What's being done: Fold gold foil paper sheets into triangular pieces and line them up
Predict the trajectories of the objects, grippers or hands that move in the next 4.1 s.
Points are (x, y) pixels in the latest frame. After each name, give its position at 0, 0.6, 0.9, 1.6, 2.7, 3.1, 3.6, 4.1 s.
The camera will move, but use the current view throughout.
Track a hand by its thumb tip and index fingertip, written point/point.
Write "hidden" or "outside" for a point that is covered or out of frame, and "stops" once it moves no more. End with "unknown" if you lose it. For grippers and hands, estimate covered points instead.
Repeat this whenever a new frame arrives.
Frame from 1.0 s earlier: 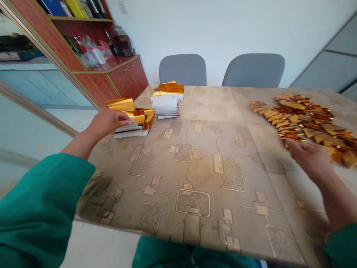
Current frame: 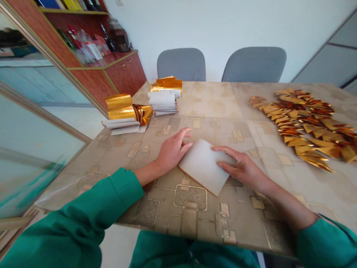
gold foil sheet with white back: (206, 166) (212, 164) (215, 162) (210, 159) (214, 169) (210, 163) (210, 162) (212, 158)
left hand: (191, 143)/(192, 133) (208, 182)/(209, 184) (203, 165)/(206, 166) (201, 160)/(204, 149) (197, 177)/(199, 183) (204, 184)/(207, 179) (204, 171)/(200, 172) (206, 173)/(208, 158)
right hand: (218, 163)/(213, 152) (234, 153)/(224, 155) (233, 156)/(216, 161) (215, 155)/(216, 159) (233, 197)/(218, 170) (227, 171)/(226, 174) (223, 180)/(221, 171) (218, 160)/(221, 165)

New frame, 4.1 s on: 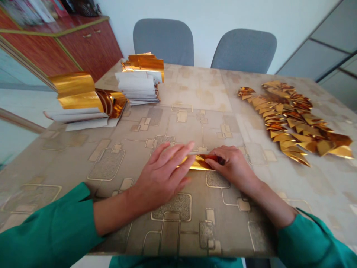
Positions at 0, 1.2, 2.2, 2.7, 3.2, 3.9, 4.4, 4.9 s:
gold foil sheet with white back: (197, 162) (191, 160) (190, 161) (192, 159) (191, 160) (193, 161) (190, 157) (187, 157)
left hand: (190, 177)/(193, 159) (198, 210)/(198, 170) (198, 207)/(197, 172) (196, 203)/(197, 170) (180, 204)/(183, 170) (167, 188)/(173, 173) (177, 170)/(176, 169) (176, 167)/(176, 168)
right hand: (205, 159)/(208, 165) (205, 154)/(212, 160) (206, 153)/(210, 154) (202, 179)/(199, 171) (205, 177)/(201, 170) (225, 173)/(222, 171) (189, 169)/(192, 169) (188, 169)/(192, 169)

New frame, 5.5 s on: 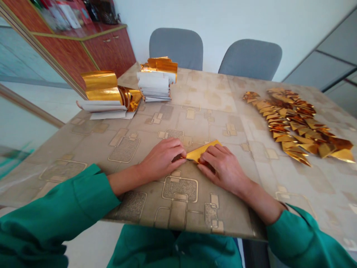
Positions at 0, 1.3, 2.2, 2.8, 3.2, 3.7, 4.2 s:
gold foil sheet with white back: (197, 153) (198, 154) (202, 152) (202, 153) (203, 151) (203, 151) (206, 152)
left hand: (186, 158)/(184, 159) (182, 155)/(178, 156) (188, 169)/(194, 164) (182, 164)/(188, 161) (189, 167)/(195, 161) (190, 171)/(199, 163) (191, 176)/(201, 166)
right hand: (199, 164)/(204, 166) (202, 159)/(204, 164) (205, 162)/(208, 164) (205, 162)/(207, 164) (205, 161)/(207, 163) (205, 161)/(207, 163) (214, 161)/(216, 160)

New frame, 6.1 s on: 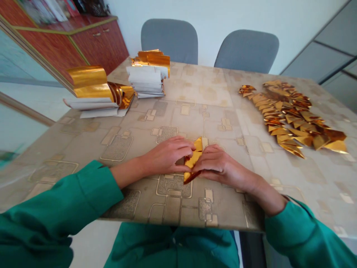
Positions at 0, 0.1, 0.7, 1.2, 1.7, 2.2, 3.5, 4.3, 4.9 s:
left hand: (192, 170)/(192, 159) (191, 172)/(192, 160) (186, 177)/(190, 162) (194, 175)/(191, 161) (191, 178)/(188, 162) (193, 179)/(190, 179) (178, 193)/(185, 184) (176, 187)/(174, 183) (188, 173)/(183, 171)
right hand: (196, 177)/(190, 177) (194, 175)/(190, 174) (189, 167)/(195, 169) (190, 166)/(196, 168) (195, 167)/(199, 163) (199, 165)/(203, 166) (208, 157)/(211, 160) (189, 172)/(196, 175) (196, 145)/(194, 145)

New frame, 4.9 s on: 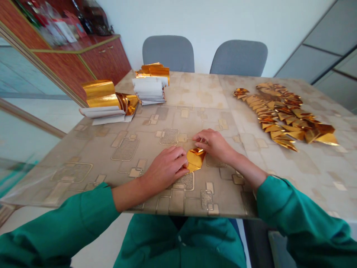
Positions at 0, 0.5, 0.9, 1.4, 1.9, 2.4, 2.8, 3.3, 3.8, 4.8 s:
gold foil sheet with white back: (194, 160) (195, 161) (196, 157) (199, 157) (195, 154) (195, 153) (196, 153) (196, 153) stops
left hand: (190, 169)/(185, 168) (190, 169)/(188, 163) (188, 156)/(192, 152) (190, 161)/(191, 162) (189, 161)/(192, 161) (187, 163)/(196, 157) (188, 164)/(195, 157) (186, 164)/(195, 158) (186, 165)/(196, 158) (184, 168)/(195, 160)
right hand: (196, 144)/(195, 144) (204, 155)/(203, 152) (207, 152)/(207, 154) (209, 160)/(204, 163) (203, 156)/(203, 158) (201, 151)/(202, 154) (200, 151)/(203, 152) (199, 150)/(204, 151) (197, 149)/(204, 145) (208, 154)/(202, 149)

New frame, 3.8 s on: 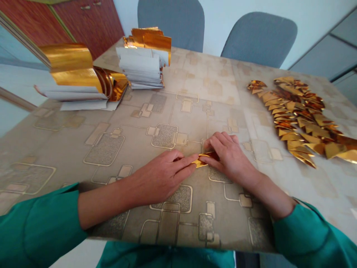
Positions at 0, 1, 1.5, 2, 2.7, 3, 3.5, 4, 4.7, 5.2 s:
gold foil sheet with white back: (200, 161) (200, 160) (203, 158) (203, 159) (197, 160) (197, 160) (197, 159) (197, 160) (196, 154) (197, 161)
left hand: (183, 177)/(196, 167) (180, 177)/(194, 168) (179, 175)/(199, 166) (183, 176)/(198, 169) (176, 188)/(191, 172) (185, 180)/(189, 173) (193, 159)/(192, 156) (192, 160)/(190, 157) (197, 156)/(194, 148) (200, 168)/(189, 168)
right hand: (199, 156)/(207, 151) (211, 163)/(204, 155) (203, 159)/(208, 155) (202, 160)/(207, 155) (207, 156)/(206, 155) (205, 158)/(207, 154) (206, 157)/(204, 152) (206, 156)/(208, 159) (207, 159)/(210, 163) (206, 161)/(208, 165)

